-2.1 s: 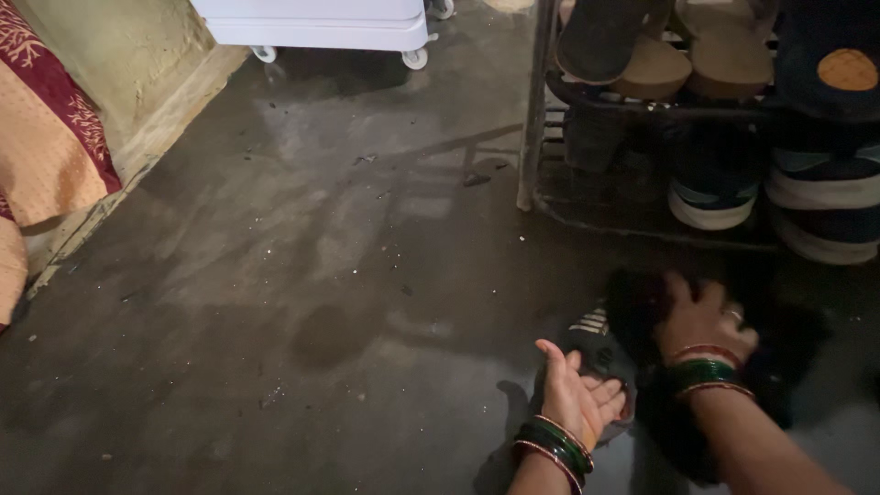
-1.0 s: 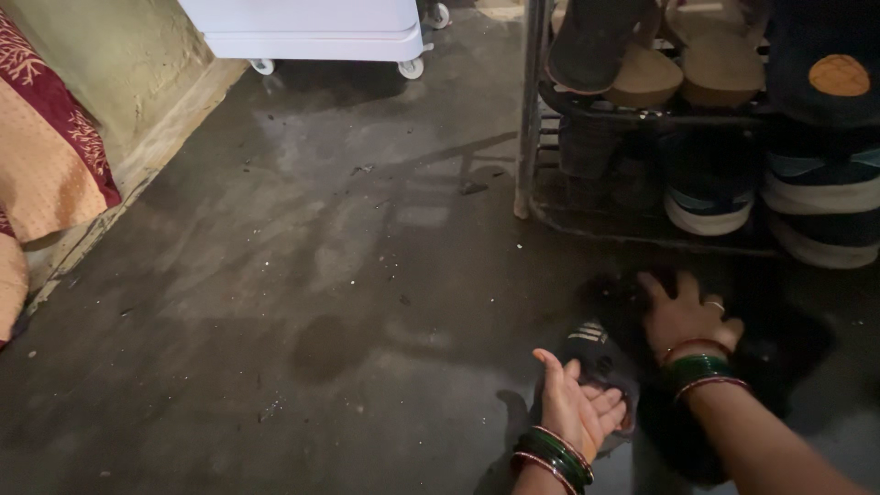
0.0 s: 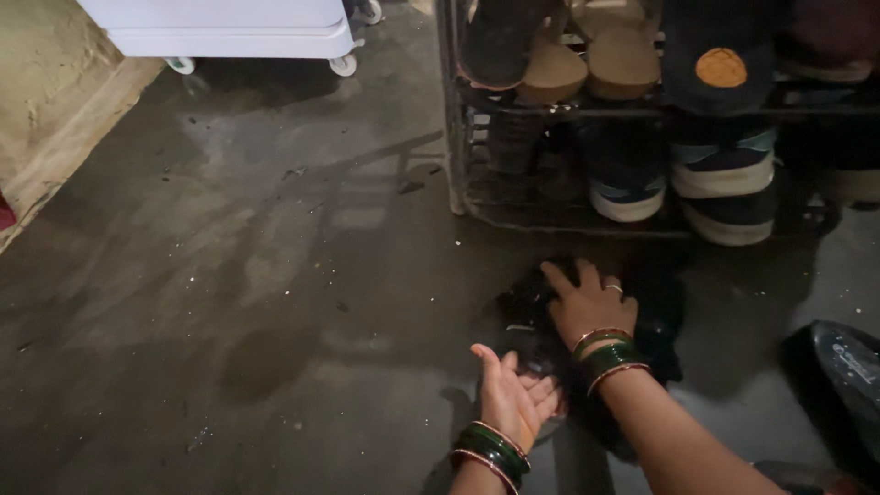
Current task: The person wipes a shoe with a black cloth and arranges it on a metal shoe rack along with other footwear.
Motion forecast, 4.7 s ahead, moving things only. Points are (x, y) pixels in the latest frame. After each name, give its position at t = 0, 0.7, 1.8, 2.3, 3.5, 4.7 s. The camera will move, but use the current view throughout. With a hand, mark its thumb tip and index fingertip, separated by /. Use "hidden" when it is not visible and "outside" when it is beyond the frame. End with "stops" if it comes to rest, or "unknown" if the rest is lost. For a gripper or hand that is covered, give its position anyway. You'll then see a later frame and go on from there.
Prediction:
black shoe with white stripes: (528, 355) (491, 359) (534, 352) (534, 358) (503, 356) (483, 364)
black cloth: (626, 323) (585, 324) (665, 365) (663, 375) (647, 417) (664, 407)
left hand: (469, 350)/(510, 358) (471, 348)/(546, 342) (499, 346)/(519, 361) (547, 461)/(518, 405) (527, 424)/(519, 403) (548, 453)/(532, 416)
right hand: (552, 309)/(547, 265) (489, 338)/(477, 330) (582, 355)/(590, 316) (583, 351)/(584, 316) (554, 378)/(567, 345) (565, 365)/(567, 343)

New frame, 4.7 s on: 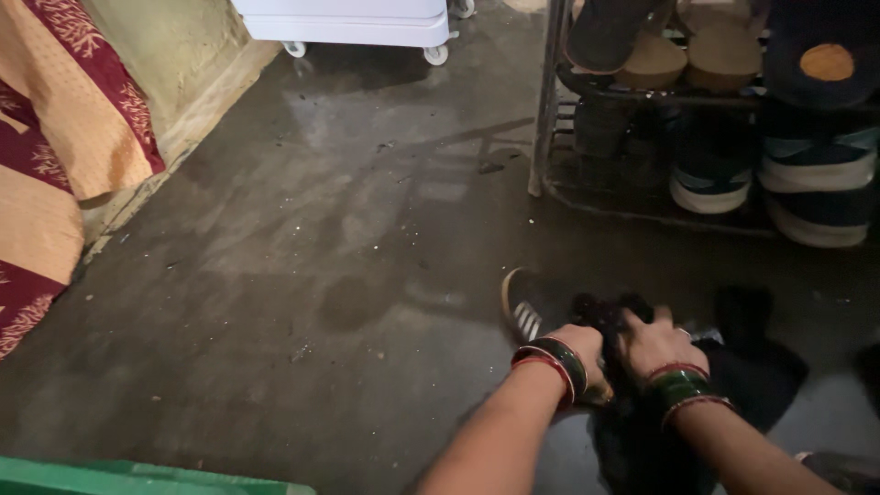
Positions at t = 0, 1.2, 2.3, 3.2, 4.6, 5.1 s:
black shoe with white stripes: (545, 319) (533, 361) (559, 341) (576, 346) (565, 366) (569, 369)
black cloth: (715, 374) (713, 363) (702, 348) (698, 382) (705, 371) (710, 374)
left hand: (601, 399)/(587, 369) (578, 311)/(583, 350) (606, 354)/(583, 343) (552, 278)/(572, 302) (531, 271)/(542, 309) (594, 330)/(563, 326)
right hand: (621, 329)/(624, 312) (620, 341)/(620, 317) (624, 312)/(616, 289) (602, 337)/(611, 313) (614, 400)/(591, 351) (614, 383)/(604, 352)

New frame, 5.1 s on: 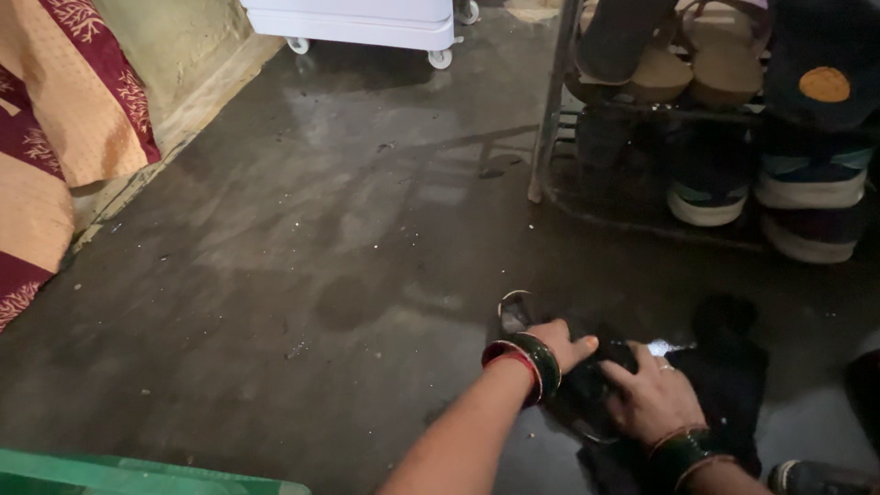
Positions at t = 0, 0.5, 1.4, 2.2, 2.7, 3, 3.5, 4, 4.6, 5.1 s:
black shoe with white stripes: (569, 380) (566, 388) (568, 390) (583, 363) (588, 356) (584, 350) (577, 351) (599, 351) (567, 340) (577, 330)
black cloth: (708, 388) (702, 368) (711, 376) (699, 368) (709, 354) (698, 347) (711, 339) (710, 354) (683, 338) (694, 329)
left hand: (595, 341)/(563, 336) (575, 327)/(556, 355) (587, 352)/(574, 374) (567, 329)/(581, 343) (567, 328)/(585, 344) (559, 326)/(575, 343) (548, 316)/(558, 334) (564, 297)/(597, 313) (532, 304)/(551, 335) (539, 292)/(554, 320)
right hand: (613, 395)/(603, 363) (620, 378)/(604, 347) (624, 370)/(614, 331) (633, 359)/(622, 317) (649, 327)/(649, 293) (657, 320)/(658, 295) (626, 329)/(638, 292) (617, 372)/(615, 327) (620, 315)/(627, 285) (605, 315)/(602, 285)

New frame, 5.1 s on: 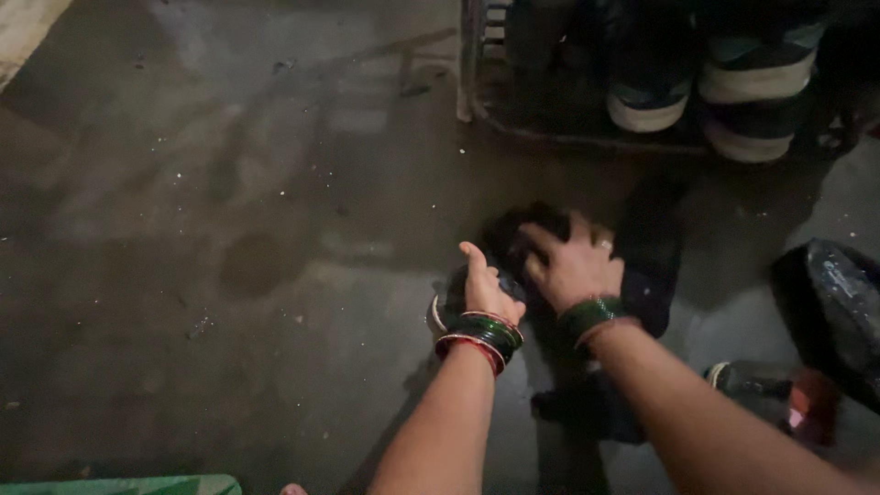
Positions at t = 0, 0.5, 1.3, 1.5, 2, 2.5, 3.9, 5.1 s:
black shoe with white stripes: (506, 282) (507, 272) (513, 288) (521, 297) (521, 310) (520, 300) (516, 311) (507, 295)
black cloth: (619, 275) (594, 297) (602, 310) (607, 307) (626, 308) (630, 288) (615, 286) (607, 284)
left hand: (461, 246)/(485, 273) (456, 244)/(482, 267) (460, 260)/(503, 286) (465, 261)/(508, 292) (467, 263)/(501, 294) (467, 253)/(520, 261) (473, 274)/(496, 293) (466, 265)/(506, 258)
right hand: (529, 268)/(524, 234) (545, 209)/(551, 183) (559, 232)/(568, 205) (562, 275)/(567, 243) (557, 318)/(550, 272) (555, 287)/(550, 249) (542, 310)/(538, 272) (529, 302)/(526, 256)

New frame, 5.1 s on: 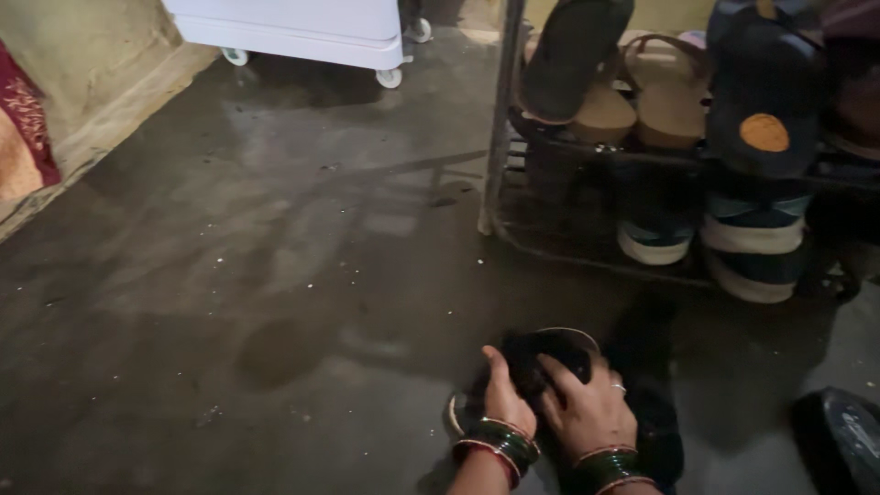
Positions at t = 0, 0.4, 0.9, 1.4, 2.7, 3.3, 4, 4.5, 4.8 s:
black shoe with white stripes: (523, 382) (518, 383) (521, 381) (517, 367) (533, 368) (535, 379) (638, 222) outside hidden
black cloth: (626, 385) (632, 393) (636, 390) (617, 365) (604, 360) (609, 363) (726, 193) hidden hidden
left hand: (483, 349)/(522, 343) (488, 348)/(523, 348) (493, 344)/(521, 355) (484, 337)/(521, 348) (483, 339)/(518, 368) (488, 341)/(520, 370) (631, 144)/(690, 164) unknown
right hand: (546, 395)/(544, 348) (545, 392)/(544, 346) (548, 389)/(546, 343) (542, 344)/(550, 319) (563, 335)/(564, 304) (555, 352)/(551, 319) (763, 174)/(770, 145) unknown

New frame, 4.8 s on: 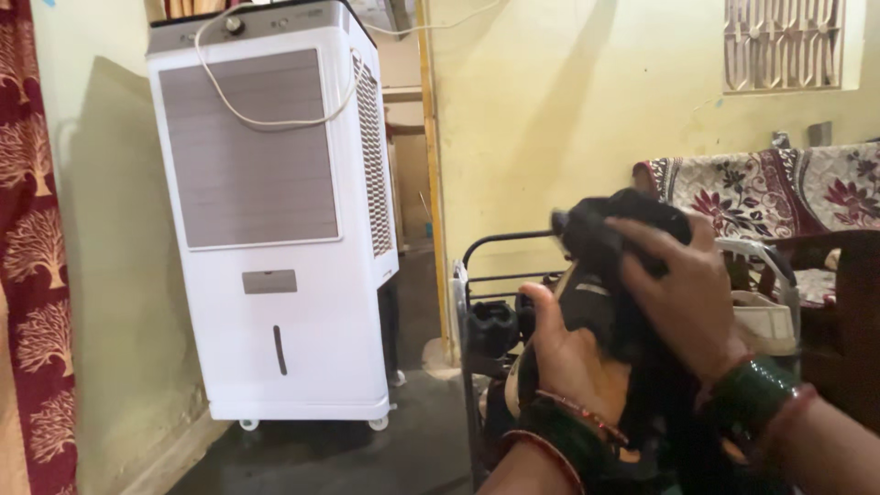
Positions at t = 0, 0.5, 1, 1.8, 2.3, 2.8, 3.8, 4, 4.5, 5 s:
black shoe with white stripes: (588, 313) (598, 281) (587, 290) (572, 305) (567, 310) (575, 301) (606, 280) (600, 268) (623, 278) (652, 299)
black cloth: (635, 275) (653, 261) (634, 249) (576, 249) (572, 249) (576, 232) (684, 273) (687, 294) (689, 357) (703, 360)
left hand: (525, 281)/(612, 265) (518, 257)/(613, 230) (511, 273)/(591, 250) (497, 267)/(564, 232) (491, 268)/(574, 233) (496, 258)/(598, 234) (505, 271)/(623, 248) (494, 264)/(617, 239) (661, 270)/(668, 267) (652, 277)/(660, 274)
right hand: (618, 255)/(619, 215) (628, 235)/(622, 193) (608, 253)/(599, 212) (580, 280)/(562, 241) (575, 272)/(563, 238) (575, 252)/(565, 218) (696, 263)/(677, 259) (695, 307)/(674, 309) (696, 318)/(662, 325) (731, 308)/(685, 309)

